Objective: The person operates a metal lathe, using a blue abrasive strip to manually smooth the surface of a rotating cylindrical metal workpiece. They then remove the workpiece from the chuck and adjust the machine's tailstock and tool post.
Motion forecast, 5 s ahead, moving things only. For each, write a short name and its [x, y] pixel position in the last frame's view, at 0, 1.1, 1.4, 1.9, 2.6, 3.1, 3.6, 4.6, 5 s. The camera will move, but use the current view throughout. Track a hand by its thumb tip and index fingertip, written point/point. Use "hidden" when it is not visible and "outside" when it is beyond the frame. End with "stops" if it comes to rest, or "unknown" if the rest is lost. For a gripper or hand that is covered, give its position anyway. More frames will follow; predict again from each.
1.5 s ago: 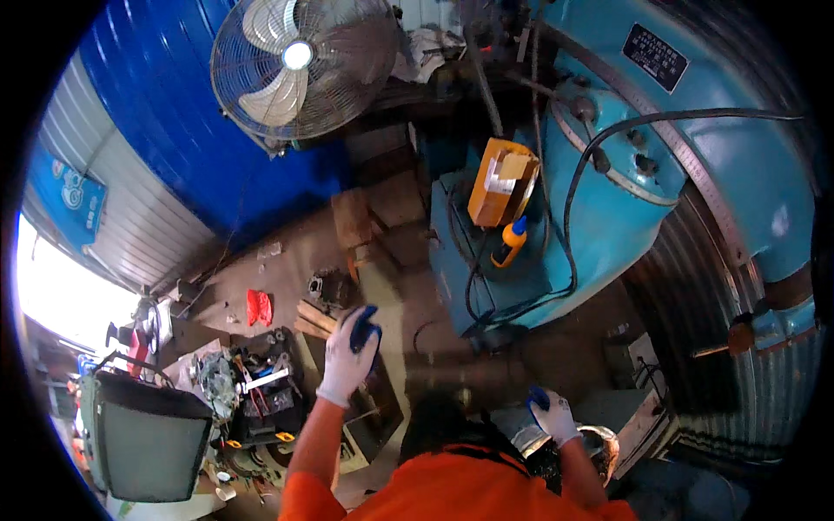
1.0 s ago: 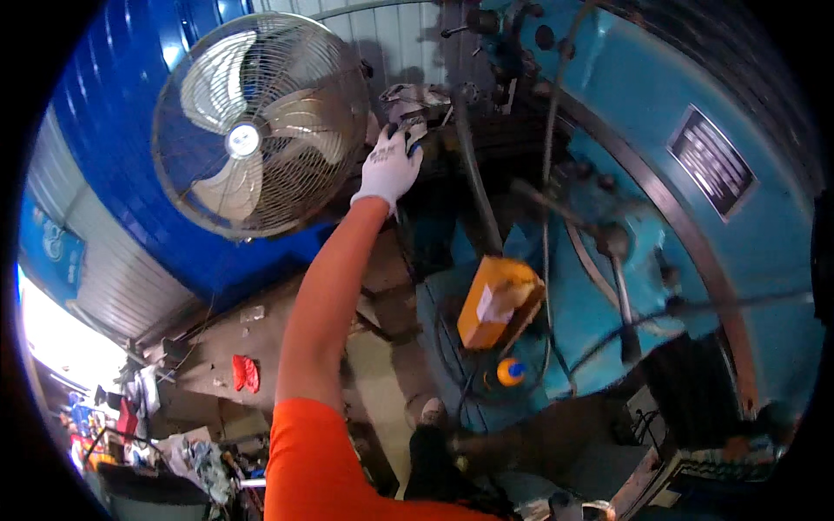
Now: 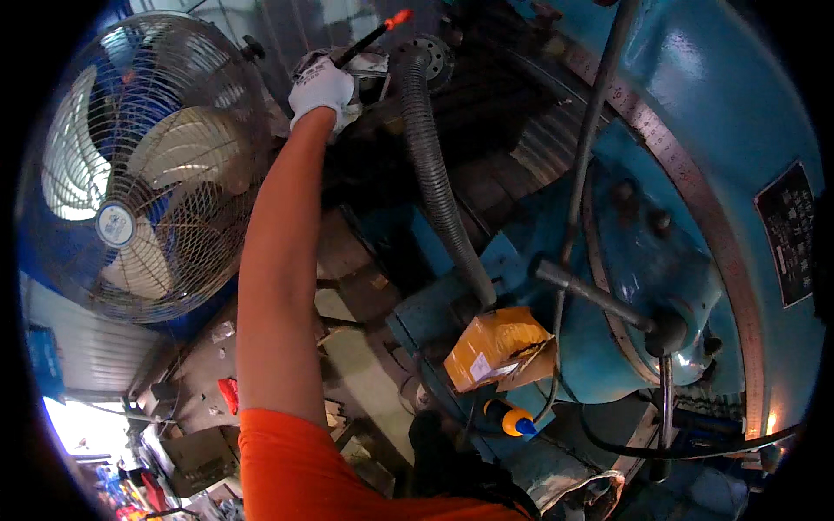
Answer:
flat metal file with orange handle: [358, 48] outside outside outside hidden hidden outside outside hidden
left hand: [339, 72]/[329, 68] outside outside outside outside outside unknown
right hand: [575, 486]/[578, 485] outside outside outside outside outside outside outside unknown

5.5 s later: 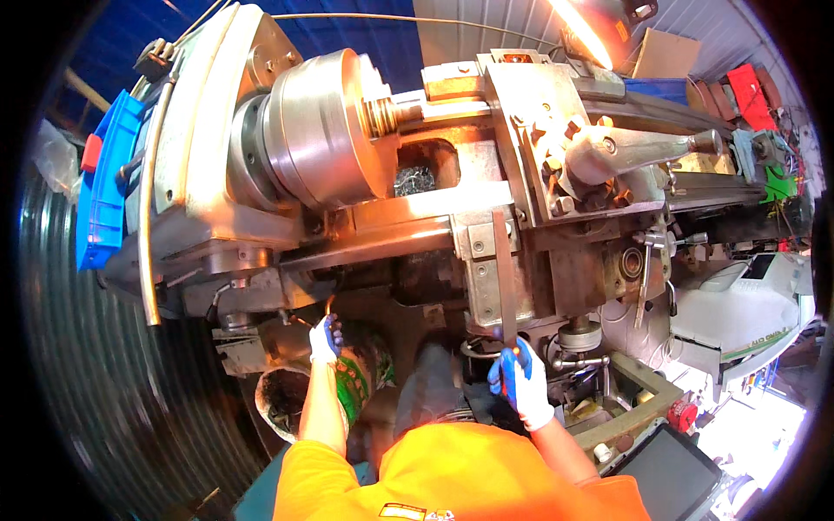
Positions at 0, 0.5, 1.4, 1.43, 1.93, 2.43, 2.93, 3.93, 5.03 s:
flat metal file with orange handle: [506, 289] [499, 223] [462, 173] [462, 172] [449, 165] [444, 167] [444, 168] [441, 177] [417, 237]
left hand: [332, 315]/[333, 316] [340, 328]/[340, 332] [475, 261]/[472, 247] [474, 259]/[470, 244] [459, 251]/[461, 240] [458, 251]/[458, 240] [456, 250]/[458, 239] [453, 275]/[454, 255] [454, 305]/[454, 305]
right hand: [503, 355]/[499, 339] [490, 275]/[478, 268] [463, 184]/[445, 205] [462, 184]/[444, 204] [444, 180]/[435, 203] [440, 182]/[433, 205] [439, 181]/[432, 204] [447, 203]/[437, 217] [696, 237]/[700, 236]

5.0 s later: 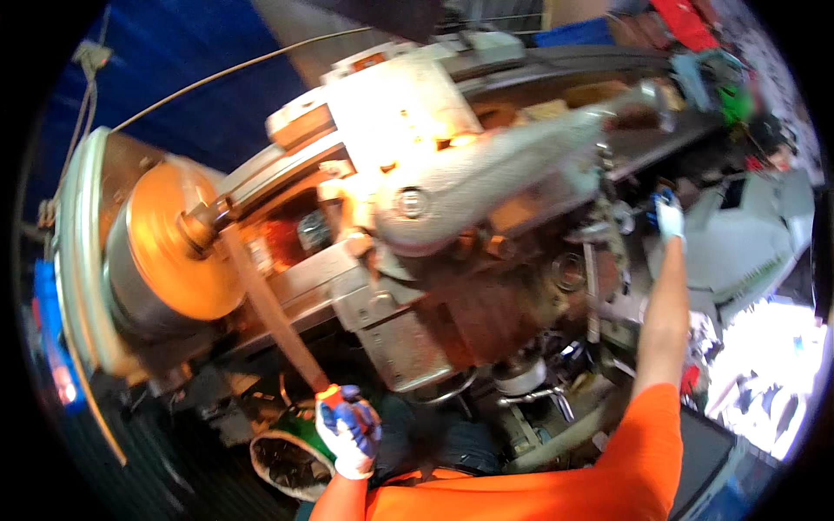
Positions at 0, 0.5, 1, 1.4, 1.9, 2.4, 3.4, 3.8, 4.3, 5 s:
flat metal file with orange handle: [289, 336] [310, 304] [307, 266] [299, 252] [297, 250] [292, 244] [300, 253] [299, 252] [297, 245] [303, 244]
left hand: [341, 400]/[352, 390] [352, 373]/[368, 365] [335, 343]/[357, 337] [339, 329]/[347, 313] [330, 327]/[342, 307] [325, 325]/[341, 305] [329, 333]/[342, 313] [328, 330]/[342, 311] stops
right hand: [663, 194]/[668, 190] [671, 196]/[677, 196] [347, 310]/[345, 283] [294, 287]/[298, 298] [291, 284]/[296, 296] [285, 279]/[289, 292] [298, 287]/[300, 299] [293, 283]/[298, 297] stops

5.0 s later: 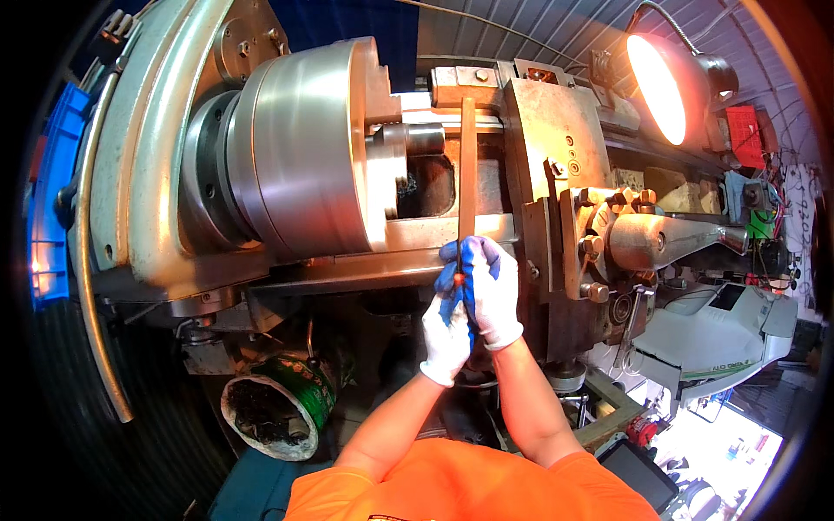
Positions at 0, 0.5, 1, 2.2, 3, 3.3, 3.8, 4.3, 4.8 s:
flat metal file with orange handle: [467, 206] [456, 215] [454, 208] [457, 198] [480, 213] [465, 216] [456, 211] [453, 206] [452, 196]
left hand: [462, 294]/[462, 278] [453, 299]/[456, 284] [451, 294]/[457, 280] [456, 288]/[459, 272] [471, 305]/[472, 290] [460, 310]/[465, 294] [453, 304]/[463, 296] [453, 299]/[461, 293] [454, 290]/[462, 282]
right hand: [467, 239]/[450, 254] [454, 247]/[441, 257] [455, 240]/[442, 253] [454, 232]/[441, 246] [479, 242]/[457, 255] [460, 245]/[441, 266] [451, 240]/[437, 265] [448, 234]/[435, 262] [448, 222]/[434, 250]

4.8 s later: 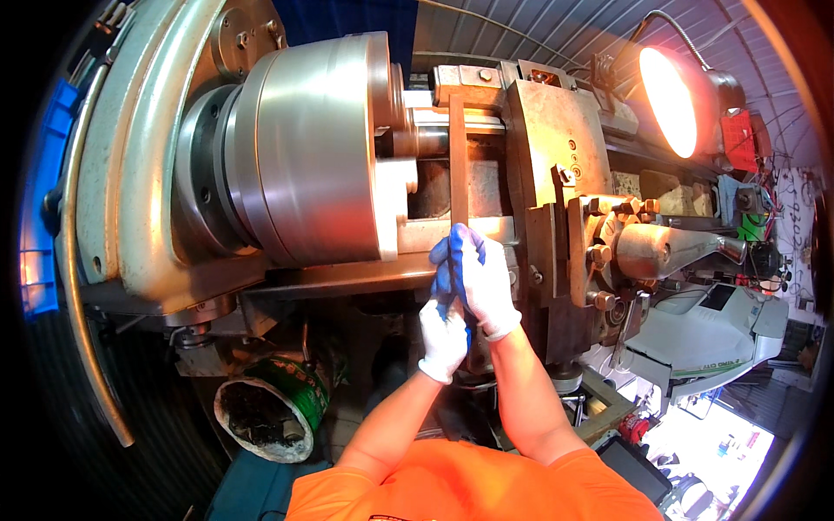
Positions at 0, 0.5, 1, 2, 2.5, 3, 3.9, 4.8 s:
flat metal file with orange handle: [459, 199] [468, 223] [457, 218] [477, 178] [458, 222] [455, 217] [462, 229] [459, 189]
left hand: [459, 294]/[465, 286] [464, 317]/[467, 305] [456, 310]/[462, 302] [466, 282]/[471, 279] [459, 316]/[463, 304] [456, 309]/[462, 311] [459, 322]/[465, 313] [457, 284]/[463, 285]
right hand: [456, 226]/[440, 255] [465, 252]/[447, 279] [455, 247]/[440, 274] [475, 206]/[453, 238] [456, 252]/[441, 278] [453, 243]/[438, 273] [461, 257]/[445, 283] [458, 213]/[440, 245]

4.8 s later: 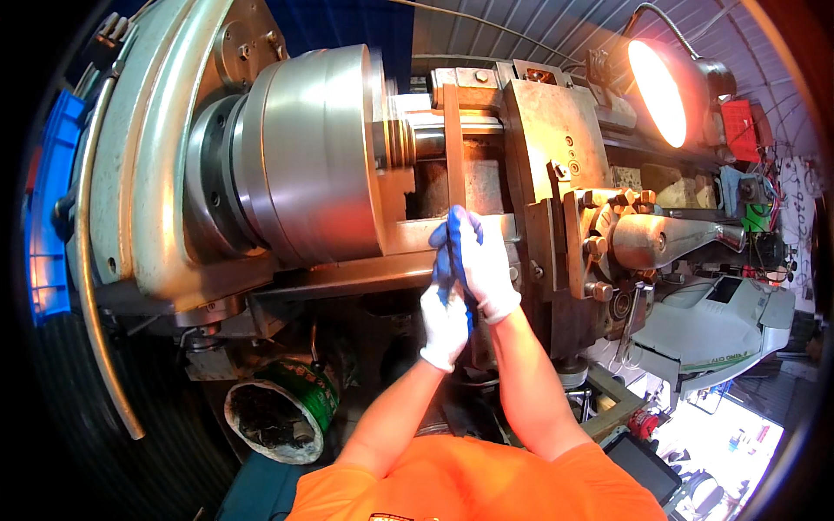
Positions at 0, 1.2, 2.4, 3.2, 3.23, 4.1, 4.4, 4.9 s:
flat metal file with orange handle: [456, 188] [454, 206] [456, 224] [474, 213] [470, 216] [459, 196] [480, 189] [460, 227]
left hand: [457, 280]/[464, 281] [459, 295]/[465, 292] [462, 308]/[464, 295] [469, 305]/[473, 294] [468, 308]/[472, 298] [461, 289]/[467, 293] [472, 281]/[478, 282] [462, 317]/[467, 310]
right hand: [455, 211]/[439, 242] [452, 230]/[439, 260] [454, 248]/[443, 276] [470, 239]/[453, 269] [467, 243]/[451, 272] [454, 223]/[441, 251] [476, 211]/[457, 243] [457, 252]/[443, 279]

